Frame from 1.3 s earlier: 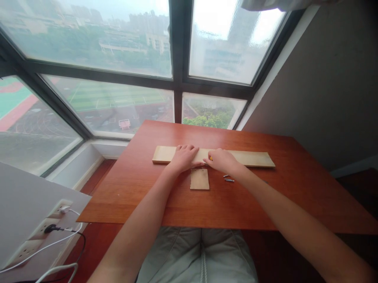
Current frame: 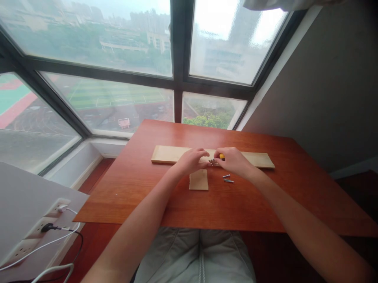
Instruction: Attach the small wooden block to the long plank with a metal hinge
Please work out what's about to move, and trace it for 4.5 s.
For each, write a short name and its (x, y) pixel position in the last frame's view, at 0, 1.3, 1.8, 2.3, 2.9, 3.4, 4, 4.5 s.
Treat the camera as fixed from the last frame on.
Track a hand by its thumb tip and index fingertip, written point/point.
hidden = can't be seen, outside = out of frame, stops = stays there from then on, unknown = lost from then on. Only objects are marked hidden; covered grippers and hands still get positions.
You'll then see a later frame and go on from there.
metal hinge: (211, 162) (211, 164) (212, 164) (211, 165) (211, 167) (212, 168) (215, 172) (213, 178)
yellow and black screwdriver: (222, 156) (217, 157) (216, 158) (220, 157) (235, 171) (234, 175) (267, 181) (251, 158)
left hand: (209, 164)/(209, 158) (209, 161)/(204, 166) (211, 160)/(207, 166) (210, 161)/(206, 167) (210, 163)/(208, 167) (211, 163)/(208, 168) (214, 169)/(210, 174) (212, 172)/(207, 176)
right hand: (217, 159)/(215, 161) (214, 159)/(213, 160) (213, 159)/(212, 160) (216, 158)/(215, 160) (233, 174)/(231, 176) (229, 177)/(229, 178) (256, 158)/(254, 142) (268, 153)/(263, 154)

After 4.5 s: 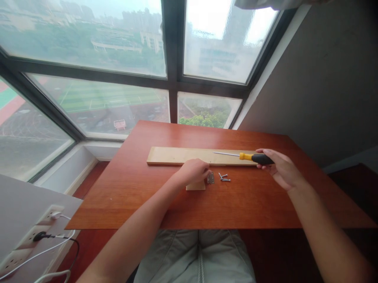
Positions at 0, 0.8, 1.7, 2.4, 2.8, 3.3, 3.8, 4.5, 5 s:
long wooden plank: (209, 156) (207, 154) (175, 144) stops
small wooden block: (196, 185) (196, 185) (196, 185) (189, 176) (167, 171) (147, 168) stops
metal hinge: (210, 178) (210, 178) (210, 178) (202, 175) (197, 173) (178, 167) (175, 166) (172, 164) (172, 164)
yellow and black screwdriver: (246, 156) (245, 164) (238, 166) (237, 166) (228, 167) (220, 175) (191, 164) (195, 152) (188, 152)
silver screw: (227, 181) (227, 181) (227, 181) (227, 181) (227, 181) (216, 180) (187, 170) hidden hidden
silver screw: (220, 175) (220, 175) (220, 175) (220, 175) (220, 175) (220, 175) (187, 168) (176, 159) (176, 159)
left hand: (209, 172)/(204, 177) (200, 158)/(198, 149) (169, 147)/(168, 139) (218, 190)/(224, 176) (195, 176)/(201, 168) (175, 169)/(181, 167) (173, 168)/(178, 166) (159, 159)/(164, 157) (162, 160)/(165, 160)
right hand: (263, 151)/(258, 152) (241, 167)/(241, 166) (235, 170)/(234, 167) (235, 170)/(233, 167) (226, 171)/(227, 168) (217, 179)/(215, 177) (190, 170)/(190, 170) (192, 153)/(191, 154) (185, 151)/(190, 147)

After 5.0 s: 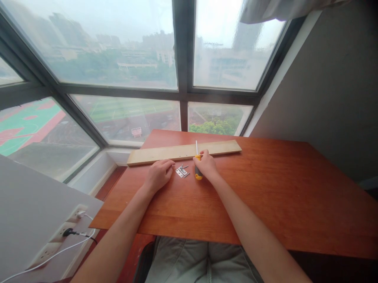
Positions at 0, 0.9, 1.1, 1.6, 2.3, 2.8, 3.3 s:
left hand: (173, 166)/(175, 167) (186, 173)/(192, 170) (206, 183)/(212, 180) (219, 188)/(224, 180) (194, 177)/(198, 174) (147, 161)/(149, 158) unknown
right hand: (195, 158)/(200, 154) (214, 177)/(212, 171) (216, 185)/(212, 182) (221, 189)/(214, 189) (252, 191)/(246, 186) (277, 214)/(273, 211) (310, 237)/(304, 233)

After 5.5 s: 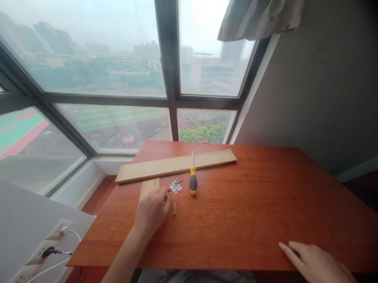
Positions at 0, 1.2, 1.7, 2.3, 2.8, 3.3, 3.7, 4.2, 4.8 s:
left hand: (166, 193)/(168, 193) (191, 187)/(190, 188) (220, 204)/(220, 203) (217, 203)/(217, 204) stops

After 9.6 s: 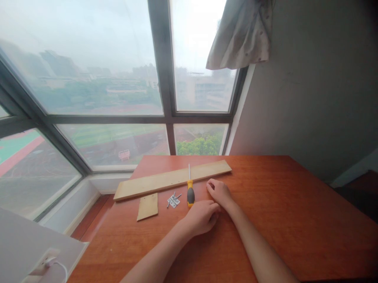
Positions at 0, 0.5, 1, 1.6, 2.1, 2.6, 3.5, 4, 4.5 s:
long wooden plank: (175, 178) (175, 178) (175, 178) (175, 178) (175, 178) (176, 178) (195, 179) (205, 184) (203, 184)
yellow and black screwdriver: (190, 186) (190, 186) (190, 186) (190, 186) (190, 186) (189, 185) (221, 174) (217, 175) (217, 175)
left hand: (215, 216)/(218, 216) (215, 217)/(218, 217) (215, 216)/(219, 216) (215, 217)/(219, 217) (212, 215)/(219, 215) (169, 178)/(168, 171) (189, 184)/(186, 176) (193, 191)/(192, 180) (169, 214)/(172, 201)
right hand: (209, 185)/(207, 188) (209, 185)/(208, 188) (209, 185)/(208, 188) (209, 185)/(208, 188) (209, 186)/(208, 188) (187, 196)/(191, 188) (220, 177)/(221, 181) (216, 181)/(217, 180) (217, 179)/(217, 180)

